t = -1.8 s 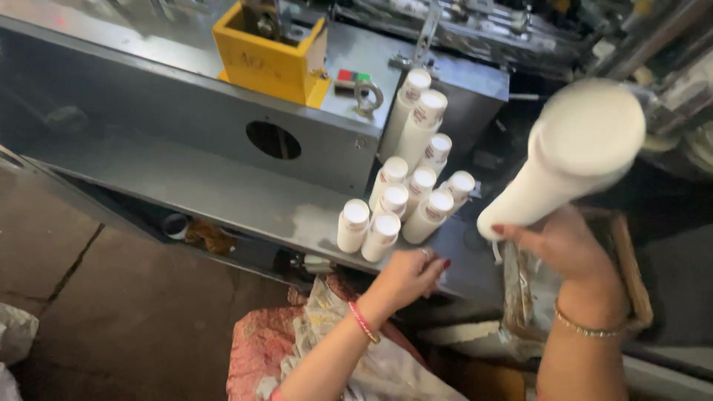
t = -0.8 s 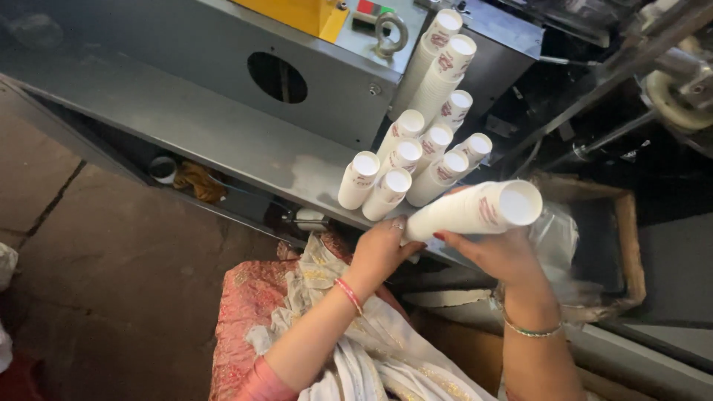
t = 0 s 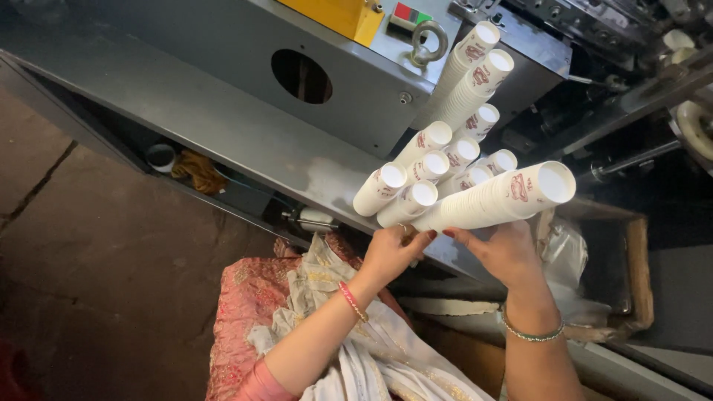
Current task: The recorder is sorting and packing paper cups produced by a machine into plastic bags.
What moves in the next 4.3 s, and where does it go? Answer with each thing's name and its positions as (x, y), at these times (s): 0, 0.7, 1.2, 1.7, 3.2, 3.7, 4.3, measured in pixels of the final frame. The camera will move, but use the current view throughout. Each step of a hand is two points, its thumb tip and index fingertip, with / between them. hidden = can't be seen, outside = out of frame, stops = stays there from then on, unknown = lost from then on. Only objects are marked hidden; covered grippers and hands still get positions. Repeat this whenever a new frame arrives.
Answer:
stack of white paper cups: (479, 204) (446, 209) (446, 209) (446, 209) (446, 209) (460, 180) (458, 178)
stack of white paper cups: hidden (506, 240) (462, 228) (474, 226) (481, 203) stops
stack of white paper cups: (480, 85) (480, 85) (480, 85) (480, 85) (466, 40) (631, 122) (430, 214)
left hand: (431, 233)/(421, 243) (426, 248)/(409, 260) (436, 244)/(424, 259) (455, 242)/(444, 260) (411, 243)/(395, 247) (465, 223)/(448, 221) (393, 243)/(382, 247)
right hand: (448, 232)/(460, 205) (464, 251)/(476, 230) (442, 256)/(452, 235) (471, 240)/(483, 210) (443, 84)/(475, 32) (565, 145)/(601, 96) (419, 236)/(425, 211)

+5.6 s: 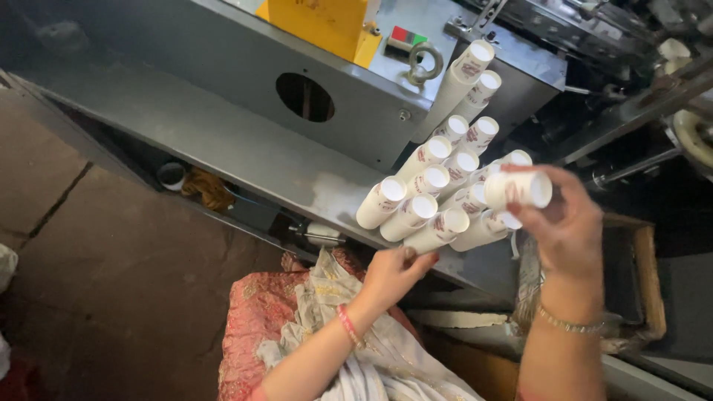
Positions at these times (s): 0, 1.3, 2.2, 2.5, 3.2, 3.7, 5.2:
stack of white paper cups: (437, 232) (437, 232) (437, 232) (437, 232) (437, 232) (420, 278) hidden
clear plastic bag: hidden (573, 266) (510, 362) (508, 342) (522, 275) (439, 287) hidden
left hand: (431, 255)/(418, 266) (426, 303)/(415, 313) (482, 300)/(470, 304) (467, 286)/(473, 286) (456, 256)/(461, 256) (404, 253)/(404, 251) (370, 333)/(370, 314)
right hand: (509, 204)/(523, 168) (555, 274)/(555, 263) (521, 318)/(505, 311) (500, 307)/(492, 309) (483, 239)/(491, 237) (439, 249)/(441, 244) (579, 243)/(579, 243)

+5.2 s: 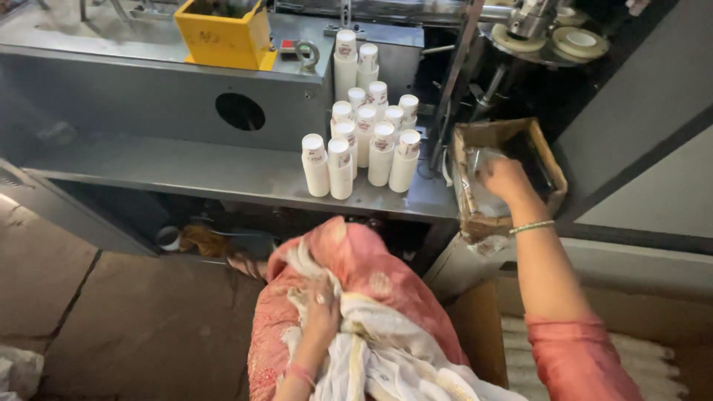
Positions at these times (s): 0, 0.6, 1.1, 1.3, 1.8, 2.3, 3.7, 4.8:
stack of white paper cups: (404, 160) (404, 160) (404, 160) (404, 160) (404, 160) (404, 160) (514, 274) hidden
clear plastic bag: (481, 169) (471, 181) (412, 254) (442, 262) (444, 227) (442, 166) (514, 276) hidden
left hand: (339, 299)/(334, 281) (356, 331)/(350, 325) (387, 235)/(389, 231) (388, 228)/(390, 228) (404, 207)/(406, 215) (389, 160)/(394, 162) (417, 248)/(417, 245) (418, 211)/(419, 215)
right hand: (481, 169)/(483, 170) (478, 172)/(474, 167) (435, 243)/(430, 245) (446, 239)/(437, 246) (411, 217)/(415, 212) (421, 147)/(418, 148) (513, 278)/(523, 273) (474, 229)/(468, 221)

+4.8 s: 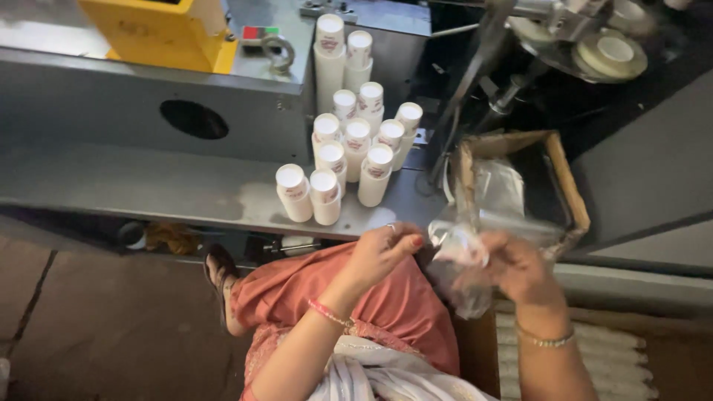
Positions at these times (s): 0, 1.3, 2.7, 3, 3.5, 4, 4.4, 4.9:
stack of white paper cups: (374, 175) (374, 175) (374, 175) (374, 175) (385, 278) (371, 320) (365, 316) (355, 314)
clear plastic bag: (459, 265) (369, 324) (360, 287) (414, 185) (391, 296) (378, 295) (366, 315) (356, 313)
left hand: (416, 237)/(416, 238) (361, 283)/(362, 283) (381, 277)/(371, 277) (344, 198)/(349, 197) (348, 236)/(350, 230) (391, 303)/(385, 251) (378, 288)/(381, 243) (361, 272)/(370, 235)
right hand: (482, 263)/(476, 254) (421, 253)/(408, 244) (372, 240)/(373, 239) (374, 167)/(371, 165) (365, 225)/(366, 223) (394, 212)/(396, 211) (400, 251)/(385, 265) (388, 261)/(384, 250)

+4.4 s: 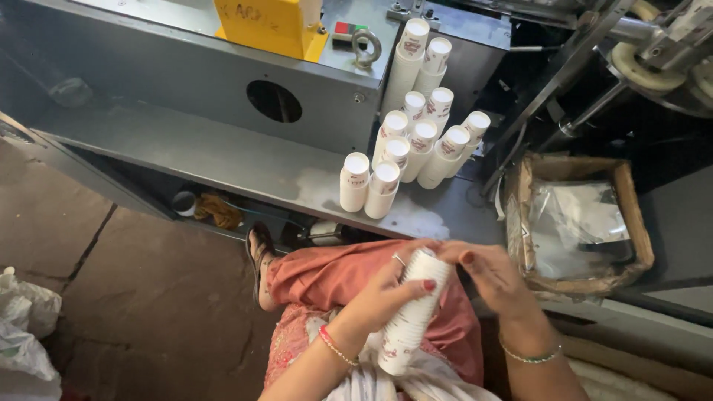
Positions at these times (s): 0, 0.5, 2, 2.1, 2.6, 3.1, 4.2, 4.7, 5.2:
stack of white paper cups: (412, 312) (407, 305) (408, 290) (408, 291) (407, 286) (405, 281) outside hidden hidden
clear plastic bag: (412, 312) (405, 307) (405, 292) (405, 293) (405, 288) (403, 283) outside hidden hidden
left hand: (429, 287)/(436, 245) (416, 268)/(426, 235) (406, 252)/(413, 217) (407, 252)/(414, 217) (403, 247)/(407, 213) (401, 243)/(403, 208) (467, 256)/(474, 237) (440, 254)/(446, 244) (459, 256)/(462, 246)
right hand: (459, 254)/(440, 266) (445, 262)/(445, 250) (431, 280)/(434, 237) (431, 284)/(433, 237) (426, 286)/(429, 246) (426, 295)/(426, 257) (613, 264)/(574, 248) (545, 224)/(548, 218) (518, 268)/(517, 265)

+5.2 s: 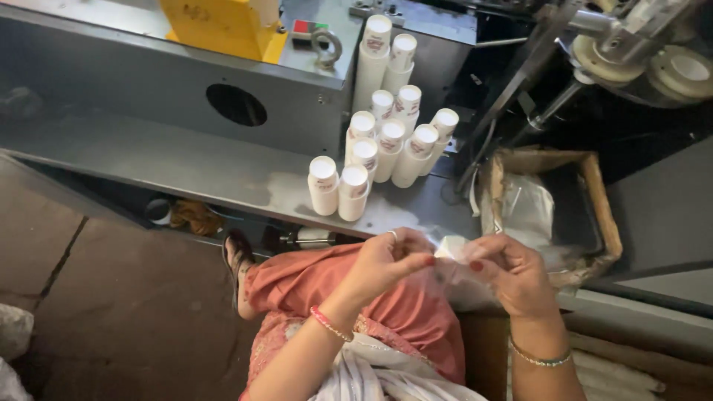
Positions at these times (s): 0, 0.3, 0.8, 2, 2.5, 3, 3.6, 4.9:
stack of white paper cups: (413, 156) (413, 156) (413, 156) (369, 200) (371, 201) (371, 201) (377, 266) hidden
clear plastic bag: (457, 267) (446, 259) (434, 278) (405, 284) (417, 307) (409, 301) (388, 268) hidden
left hand: (423, 253)/(427, 242) (382, 240)/(386, 233) (423, 285)/(424, 263) (403, 309)/(405, 303) (392, 260)/(395, 248) (401, 301)/(398, 291) (358, 243)/(357, 240) (406, 258)/(410, 261)
right hand: (482, 260)/(481, 258) (482, 245)/(475, 242) (439, 269)/(438, 267) (375, 198)/(382, 177) (427, 260)/(416, 270) (392, 255)/(395, 257) (383, 228)/(382, 220) (512, 211)/(514, 200)

